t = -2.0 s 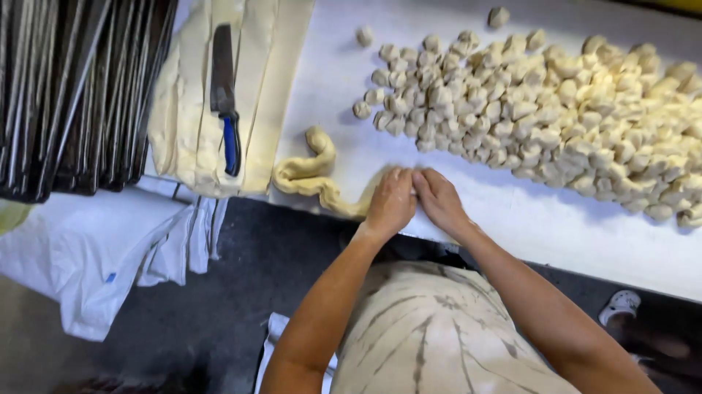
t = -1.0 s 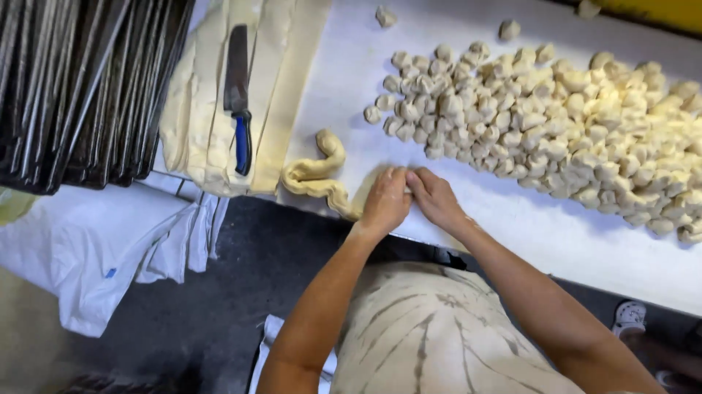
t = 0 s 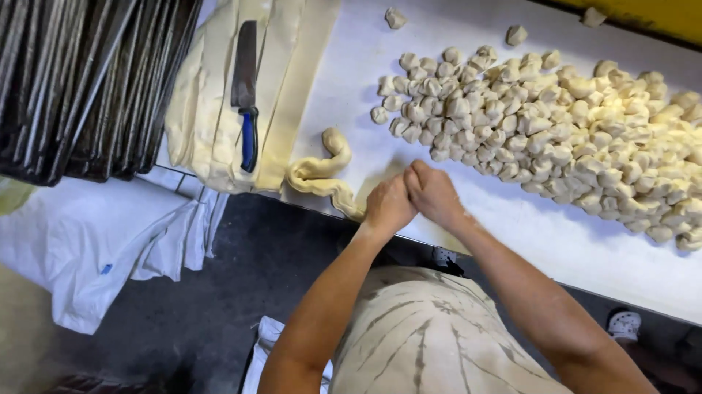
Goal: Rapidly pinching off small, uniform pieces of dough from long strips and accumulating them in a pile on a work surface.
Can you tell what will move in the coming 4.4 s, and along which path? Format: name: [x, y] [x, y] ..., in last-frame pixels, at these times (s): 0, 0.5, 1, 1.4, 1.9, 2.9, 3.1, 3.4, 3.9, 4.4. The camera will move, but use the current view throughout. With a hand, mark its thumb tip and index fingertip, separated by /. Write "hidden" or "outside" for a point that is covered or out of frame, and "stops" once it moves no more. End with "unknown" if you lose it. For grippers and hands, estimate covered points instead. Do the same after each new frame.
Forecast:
long rope of dough: [324, 186] [325, 188] [323, 180] [326, 184] [326, 182] [325, 181] [326, 177] [351, 203] [345, 199] [336, 190]
left hand: [415, 193]/[408, 190] [398, 197]/[388, 183] [412, 168]/[404, 169] [389, 198]/[389, 187] [410, 170]/[393, 154] [398, 213]/[392, 177] [381, 192]/[362, 186] [430, 211]/[420, 181] [424, 196]/[420, 183] [424, 166]/[416, 162]
right hand: [404, 171]/[410, 177] [434, 151]/[432, 144] [422, 195]/[411, 207] [393, 177]/[392, 179] [400, 208]/[394, 205] [407, 177]/[412, 142] [388, 199]/[384, 182] [446, 205]/[447, 182] [428, 174]/[426, 182] [414, 222]/[410, 224]

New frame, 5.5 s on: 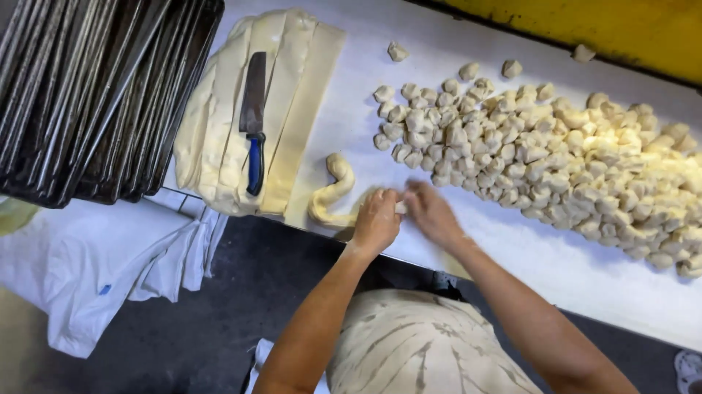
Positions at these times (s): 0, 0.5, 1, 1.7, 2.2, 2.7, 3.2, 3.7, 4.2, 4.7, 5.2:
long rope of dough: [332, 208] [329, 205] [326, 210] [337, 198] [362, 215] [355, 211] [348, 212] [344, 211] [345, 210] [340, 208] [333, 203]
left hand: [397, 214]/[396, 202] [399, 184]/[391, 186] [384, 212]/[383, 208] [347, 200]/[331, 183] [428, 233]/[425, 193] [432, 217]/[430, 206] [418, 216]/[413, 182] [426, 217]/[422, 208] [401, 211]/[395, 196] [412, 185]/[407, 188] [385, 210]/[379, 192]
right hand: [406, 192]/[407, 185] [395, 247]/[386, 243] [386, 193]/[388, 202] [354, 235]/[352, 201] [440, 228]/[450, 201] [436, 195]/[436, 206] [453, 185]/[454, 148] [426, 192]/[429, 199] [436, 179]/[435, 174] [417, 234]/[418, 248] [391, 187]/[393, 198]

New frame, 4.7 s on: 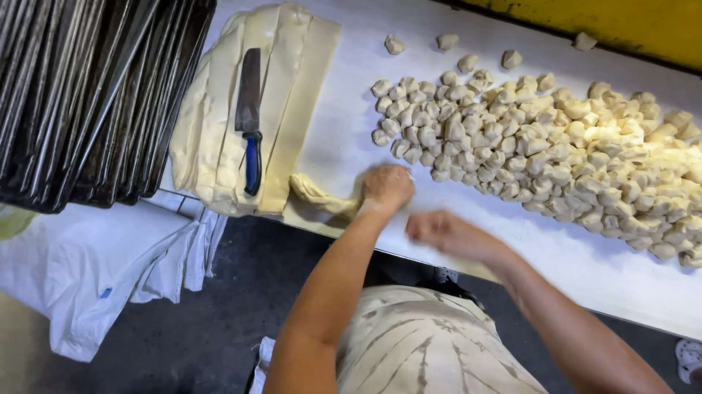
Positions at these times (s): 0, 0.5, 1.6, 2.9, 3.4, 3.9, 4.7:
long rope of dough: [335, 201] [327, 198] [315, 188] [345, 192] [328, 188] [323, 169] [332, 178]
left hand: [407, 177]/[402, 180] [380, 203]/[374, 185] [382, 183]/[377, 182] [417, 186]/[391, 183] [372, 198]/[370, 182] [381, 164]/[380, 170] [372, 173]/[374, 170]
right hand: [412, 227]/[414, 242] [386, 179]/[388, 191] [382, 177]/[385, 187] [560, 246]/[537, 236] [391, 168]/[394, 168] [389, 171]/[383, 181] [380, 152]/[385, 164]

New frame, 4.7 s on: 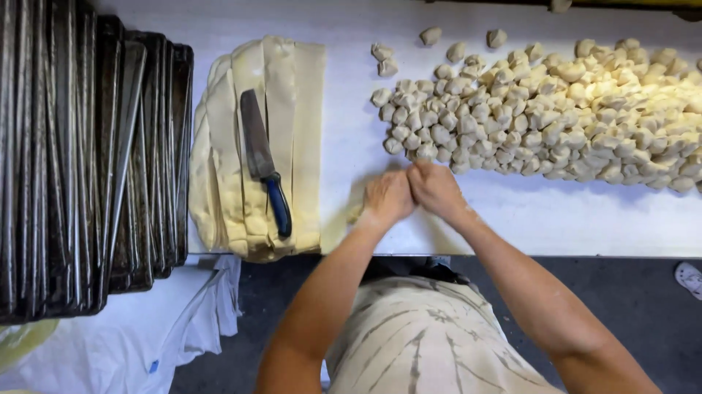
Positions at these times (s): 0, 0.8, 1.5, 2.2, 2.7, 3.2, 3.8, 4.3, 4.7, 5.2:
long rope of dough: [367, 202] [383, 196] [369, 190] [375, 178] [377, 185] [378, 164] [389, 172] [374, 154] [396, 167] [399, 173]
left hand: [406, 188]/[405, 185] [398, 200]/[397, 190] [373, 198]/[372, 187] [382, 204]/[373, 161] [384, 190]/[381, 182] [384, 177]/[371, 155] [395, 182]/[396, 164] [381, 151]/[367, 155] [395, 172]/[396, 160] [408, 178]/[403, 176]
right hand: [411, 167]/[416, 177] [394, 177]/[399, 189] [382, 176]/[386, 171] [402, 173]/[411, 173] [383, 167]/[387, 177] [407, 168]/[424, 117] [398, 158]/[399, 171] [390, 195]/[393, 157] [407, 151]/[400, 160] [407, 159]/[410, 169]

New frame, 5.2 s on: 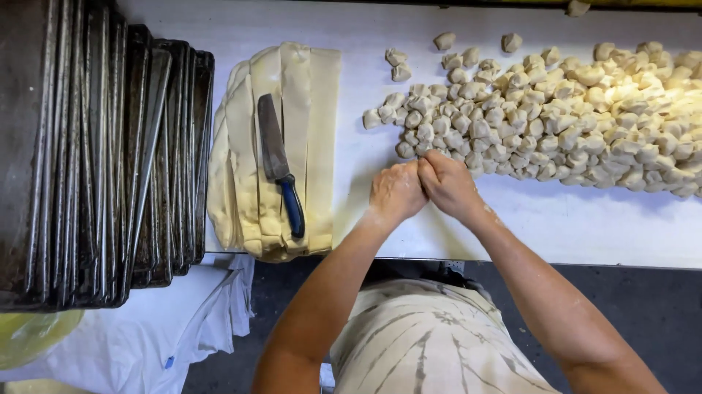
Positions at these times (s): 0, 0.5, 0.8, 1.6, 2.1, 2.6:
left hand: [421, 180]/[416, 178] [404, 188]/[399, 159] [405, 185]/[402, 174] [388, 172]/[411, 199] [392, 178]/[403, 202] [367, 218]/[358, 235]
right hand: [420, 161]/[424, 171] [422, 167]/[423, 142] [422, 163]/[412, 160] [418, 170]/[418, 175] [403, 166]/[401, 185] [435, 139]/[428, 121]

